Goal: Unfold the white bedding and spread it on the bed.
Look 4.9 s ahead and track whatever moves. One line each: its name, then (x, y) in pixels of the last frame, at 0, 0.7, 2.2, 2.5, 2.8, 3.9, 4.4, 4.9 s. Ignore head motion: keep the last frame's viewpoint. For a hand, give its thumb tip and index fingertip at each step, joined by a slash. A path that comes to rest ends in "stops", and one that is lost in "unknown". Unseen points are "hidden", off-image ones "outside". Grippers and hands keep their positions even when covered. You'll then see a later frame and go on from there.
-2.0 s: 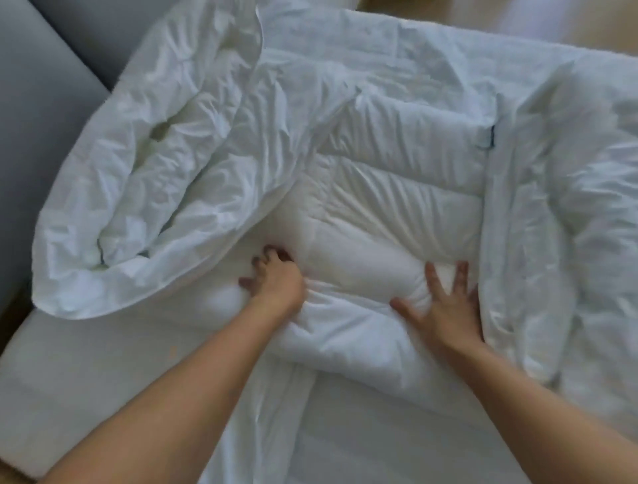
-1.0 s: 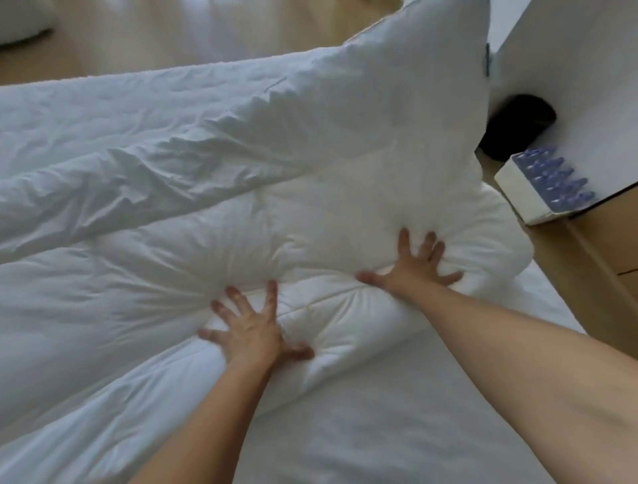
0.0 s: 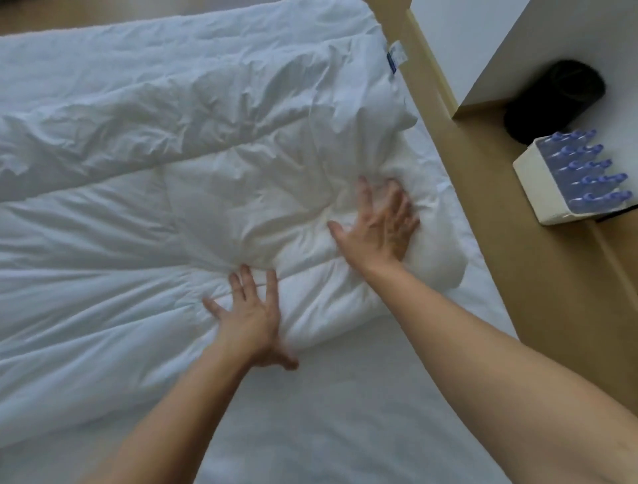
white quilted duvet: (189, 230) (310, 192) outside outside outside outside outside outside
left hand: (294, 357)/(263, 265) (348, 278)/(350, 283) outside outside outside outside outside outside
right hand: (327, 221)/(364, 180) (470, 198)/(480, 204) outside outside outside outside unknown

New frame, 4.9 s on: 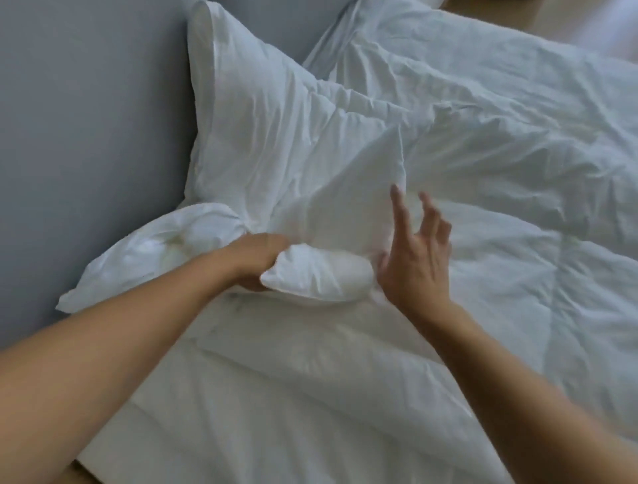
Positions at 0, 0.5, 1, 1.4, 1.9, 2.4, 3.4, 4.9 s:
white quilted duvet: (478, 269) (480, 273) (452, 336) (527, 352) (592, 432) outside hidden hidden
left hand: (281, 273)/(291, 258) (356, 337)/(346, 262) (350, 393)/(380, 371) outside/(550, 402) outside outside outside unknown
right hand: (388, 257)/(394, 196) (372, 343)/(380, 344) (520, 335)/(553, 278) outside outside outside unknown

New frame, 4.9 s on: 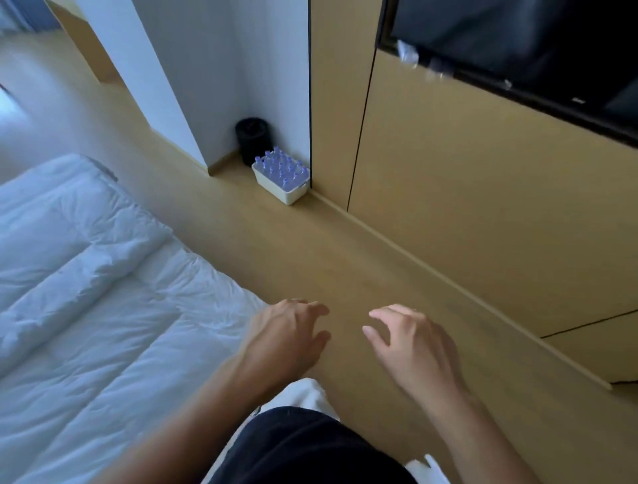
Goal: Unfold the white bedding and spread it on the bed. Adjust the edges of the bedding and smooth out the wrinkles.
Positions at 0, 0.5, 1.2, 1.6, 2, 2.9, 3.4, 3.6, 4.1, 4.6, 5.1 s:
white quilted duvet: (90, 319) (90, 319) (90, 319) (90, 319) (90, 319) outside outside outside outside outside outside
left hand: (332, 325)/(331, 305) (391, 242)/(384, 218) (320, 136)/(307, 131) (269, 154)/(250, 162) (177, 204)/(175, 211) (35, 185)/(40, 196) outside outside outside outside outside
right hand: (365, 324)/(368, 315) (411, 260)/(417, 252) (337, 137)/(343, 133) (259, 123)/(258, 124) (168, 169)/(165, 167) (54, 151)/(60, 146) (9, 98)/(8, 92) outside outside outside outside

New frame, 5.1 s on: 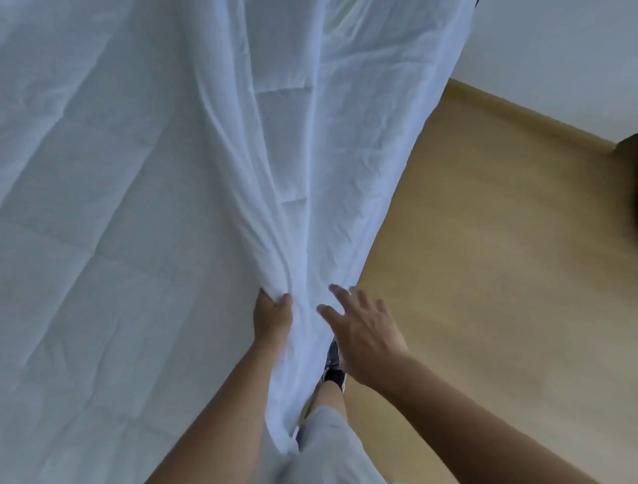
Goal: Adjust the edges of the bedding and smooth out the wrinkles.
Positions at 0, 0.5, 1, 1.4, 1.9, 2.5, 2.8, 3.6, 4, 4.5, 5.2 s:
white quilted duvet: (140, 220) (144, 159) (208, 71) (217, 31) outside outside outside outside (177, 22) (183, 33) (183, 33)
thin white duvet cover: (344, 18) (344, 18) (344, 18) (344, 18) (344, 18) (344, 18) (344, 18) (344, 18) (344, 18) (344, 18) outside
left hand: (290, 296)/(285, 287) (308, 192)/(292, 197) (411, 120)/(405, 139) (376, 16)/(360, 34) outside outside outside outside outside outside outside
right hand: (342, 342)/(321, 301) (344, 251)/(342, 255) (382, 58)/(345, 59) (434, 56)/(423, 59) outside outside outside outside outside outside outside

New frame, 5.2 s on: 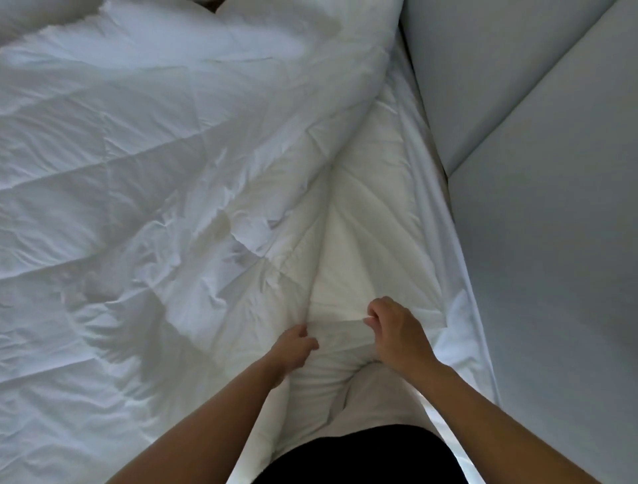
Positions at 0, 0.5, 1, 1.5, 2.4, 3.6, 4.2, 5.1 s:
thin white duvet cover: (369, 279) (352, 256) (365, 252) (297, 297) (272, 169) (589, 206) (341, 285) (326, 284)
left hand: (316, 347)/(317, 341) (317, 272)/(323, 266) (272, 237)/(292, 243) (215, 270)/(173, 316) unknown
right hand: (371, 318)/(376, 323) (389, 324)/(398, 351) (491, 287)/(506, 331) (238, 375)/(233, 215) unknown

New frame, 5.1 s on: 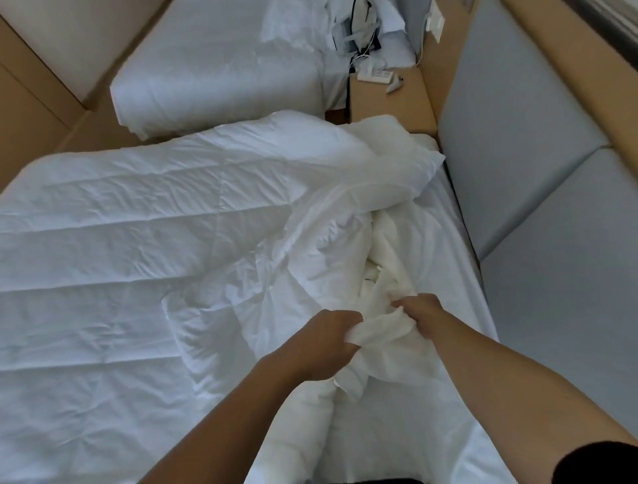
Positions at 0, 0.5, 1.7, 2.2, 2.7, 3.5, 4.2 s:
thin white duvet cover: (384, 319) (375, 325) (623, 238) hidden hidden outside outside
left hand: (358, 338)/(354, 346) (352, 359)/(348, 360) (547, 365)/(495, 249) unknown
right hand: (390, 308)/(405, 309) (396, 301)/(402, 285) unknown

